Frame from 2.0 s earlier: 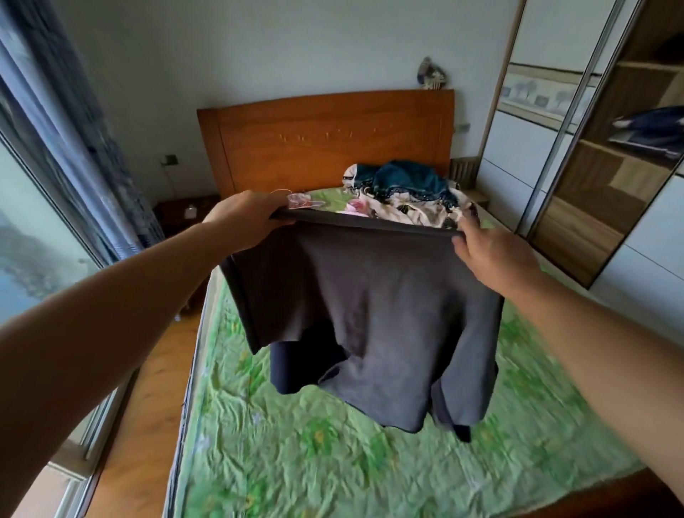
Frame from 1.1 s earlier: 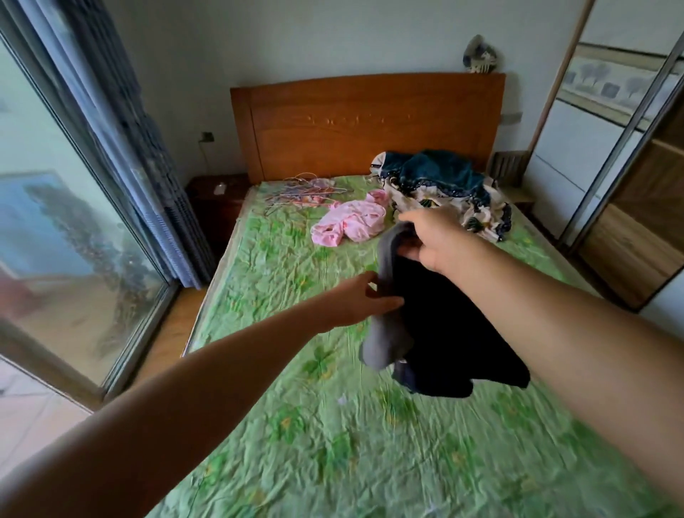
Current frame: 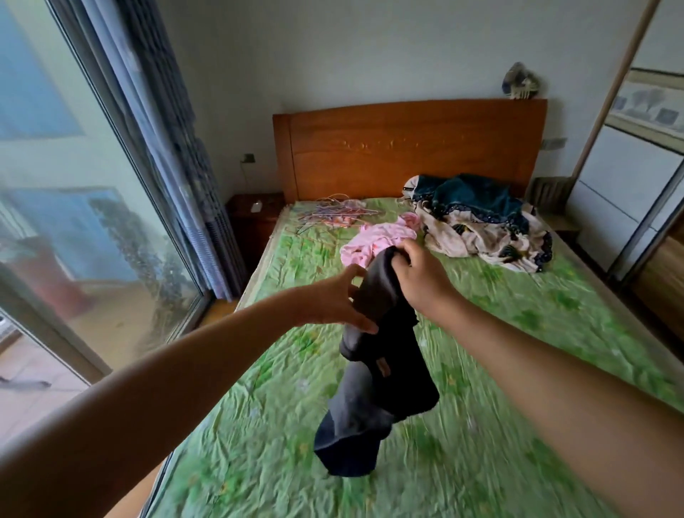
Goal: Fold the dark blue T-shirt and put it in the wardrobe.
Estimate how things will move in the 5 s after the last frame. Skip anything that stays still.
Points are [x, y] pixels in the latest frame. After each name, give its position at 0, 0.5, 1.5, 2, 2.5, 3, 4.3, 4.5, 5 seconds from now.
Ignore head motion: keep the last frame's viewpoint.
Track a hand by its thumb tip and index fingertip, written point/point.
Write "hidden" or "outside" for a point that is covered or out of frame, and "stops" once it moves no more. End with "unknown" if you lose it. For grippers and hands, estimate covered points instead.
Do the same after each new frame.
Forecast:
dark blue and grey T-shirt: [379, 358] [358, 357] [376, 359] [367, 334] [382, 321] [382, 242] [374, 445] [374, 446] [372, 428]
left hand: [369, 330]/[370, 286] [355, 254]/[358, 250] [291, 278]/[297, 266] [299, 242]/[302, 239] [330, 220]/[321, 224] [334, 186]/[324, 189] outside outside [321, 472]/[320, 462]
right hand: [395, 253]/[395, 262] [367, 273]/[365, 243] [489, 267]/[476, 271] [474, 272]/[480, 277] [469, 237]/[477, 244] [478, 188]/[470, 186] outside outside [432, 467]/[435, 468]

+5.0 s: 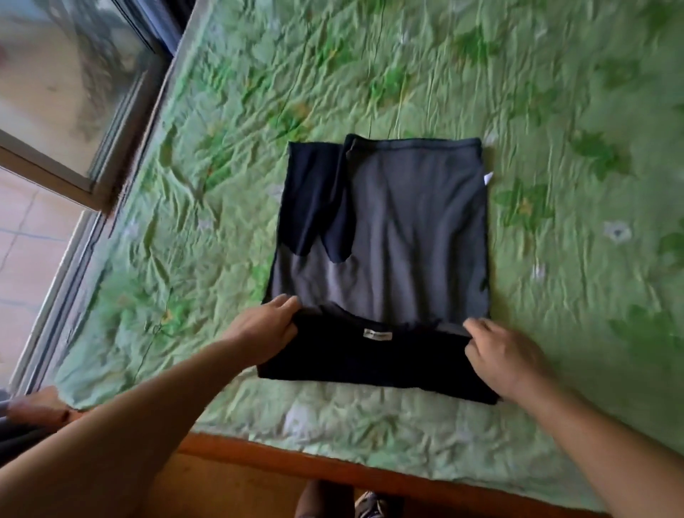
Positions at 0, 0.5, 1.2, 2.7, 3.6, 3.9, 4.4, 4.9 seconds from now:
dark blue and grey T-shirt: [383, 272] [377, 232] [380, 232] [379, 217] [382, 279] [382, 280] [383, 277] [373, 283]
left hand: [295, 324]/[295, 309] [304, 165]/[306, 160] [318, 159]/[311, 155] [296, 285]/[297, 262] [345, 231]/[342, 199] [333, 200]/[330, 181] [311, 186]/[304, 177] [289, 263]/[268, 266]
right hand: [473, 341]/[475, 339] [461, 174]/[462, 169] [446, 167]/[457, 164] [459, 292]/[450, 273] [403, 232]/[412, 201] [446, 201]/[446, 185] [455, 192]/[466, 181] [328, 220]/[297, 212]

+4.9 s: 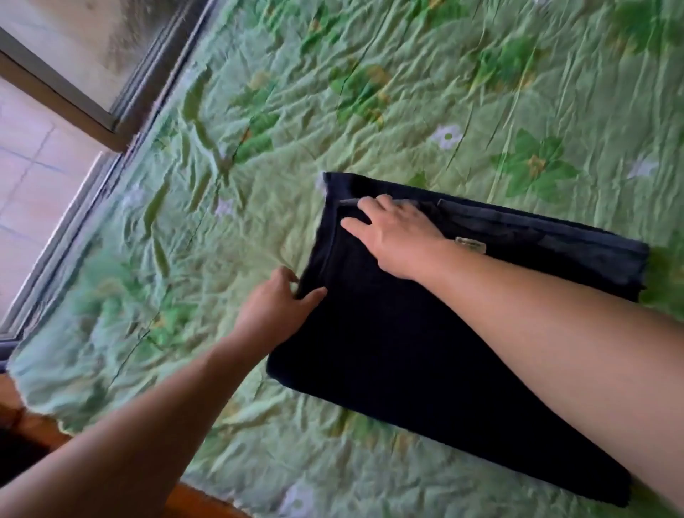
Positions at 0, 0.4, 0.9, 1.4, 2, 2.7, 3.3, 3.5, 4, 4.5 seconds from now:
dark blue and grey T-shirt: [438, 342] [434, 342] [535, 346] [539, 336] [543, 331] [511, 284] [484, 328] [477, 329] [490, 336] [529, 363]
left hand: [327, 287]/[297, 282] [299, 348]/[290, 345] [540, 419]/[517, 402] [621, 464]/[582, 420] [457, 382]/[440, 366] [394, 274]/[409, 242] [457, 318]/[467, 273] [454, 316]/[463, 271] [401, 310]/[390, 265] [449, 336]/[453, 274]
right hand: [391, 238]/[349, 217] [360, 208]/[345, 203] [561, 214]/[535, 206] [635, 279]/[609, 265] [573, 232]/[591, 210] [596, 327]/[607, 307] [495, 340]/[508, 289] [487, 331]/[503, 284] [573, 349]/[585, 336] [627, 386]/[622, 332]

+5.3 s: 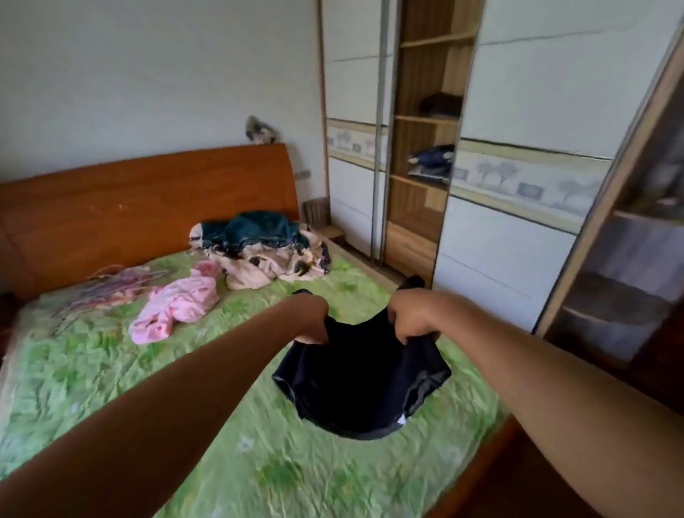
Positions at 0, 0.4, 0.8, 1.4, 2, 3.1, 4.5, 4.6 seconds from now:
dark blue and grey T-shirt: [361, 372] outside outside outside [604, 165] [433, 142] [415, 88] [418, 87]
left hand: [321, 337]/[316, 325] [569, 297]/[557, 289] outside [618, 203]/[612, 198] [527, 187]/[523, 183] [401, 154]/[394, 152] [409, 88]/[410, 89] [412, 85]/[414, 87]
right hand: [404, 338]/[402, 328] outside/[671, 305] outside outside [577, 179]/[564, 178] [425, 146]/[418, 148] [440, 89]/[442, 86] [445, 87]/[448, 85]

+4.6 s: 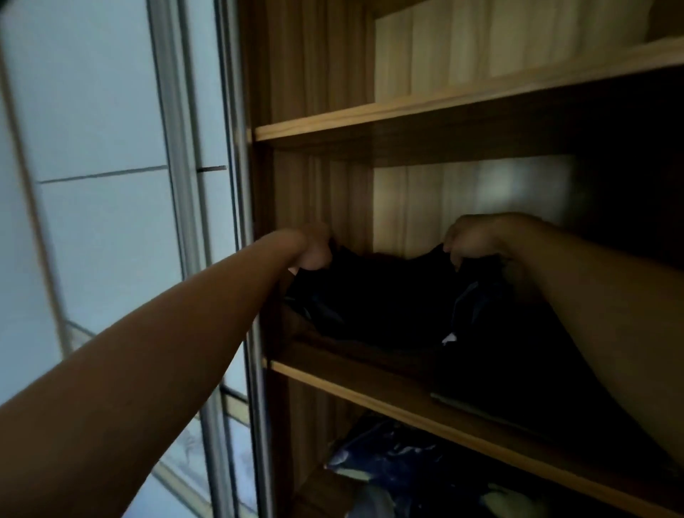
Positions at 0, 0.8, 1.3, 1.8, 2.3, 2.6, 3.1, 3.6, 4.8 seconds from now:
dark blue and grey T-shirt: [385, 301] [408, 276] [415, 269] [411, 271] [380, 268] [361, 282] [361, 282] [361, 282] hidden
white sliding wardrobe door: [219, 224] [219, 224] [219, 224] [219, 224] [219, 224] [219, 224] [218, 254] [220, 223] [354, 246]

